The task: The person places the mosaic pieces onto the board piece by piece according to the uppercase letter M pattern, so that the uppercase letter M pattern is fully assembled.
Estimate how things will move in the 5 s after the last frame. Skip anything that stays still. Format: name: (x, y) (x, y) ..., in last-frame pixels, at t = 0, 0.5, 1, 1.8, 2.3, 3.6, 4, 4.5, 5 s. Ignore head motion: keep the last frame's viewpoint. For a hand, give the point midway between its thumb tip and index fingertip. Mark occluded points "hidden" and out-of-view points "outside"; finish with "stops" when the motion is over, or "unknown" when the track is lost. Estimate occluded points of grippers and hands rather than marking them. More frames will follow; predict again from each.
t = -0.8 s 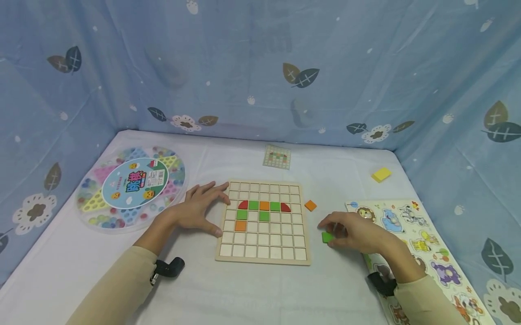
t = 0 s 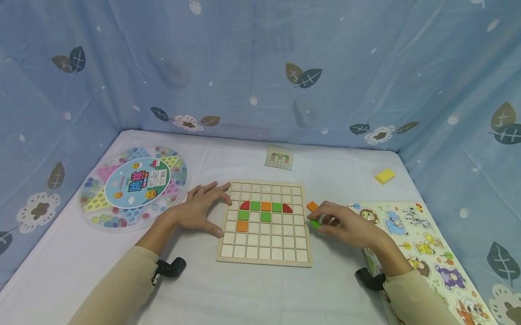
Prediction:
green square mosaic tile: (315, 224) (304, 219) (291, 214) (287, 217) stops
right hand: (315, 226) (305, 221) (291, 217) (286, 218) (286, 219) (301, 208) (306, 206) (314, 211) (317, 213)

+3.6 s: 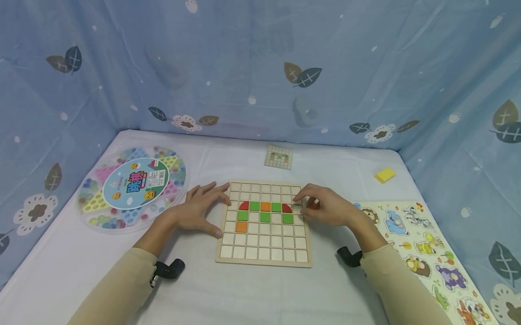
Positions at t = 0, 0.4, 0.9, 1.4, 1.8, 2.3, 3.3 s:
orange square mosaic tile: (312, 206) (312, 206) (312, 208) (315, 212) (313, 213) (306, 213) (290, 227)
right hand: (300, 208) (306, 206) (314, 211) (316, 213) (315, 215) (307, 215) (288, 229)

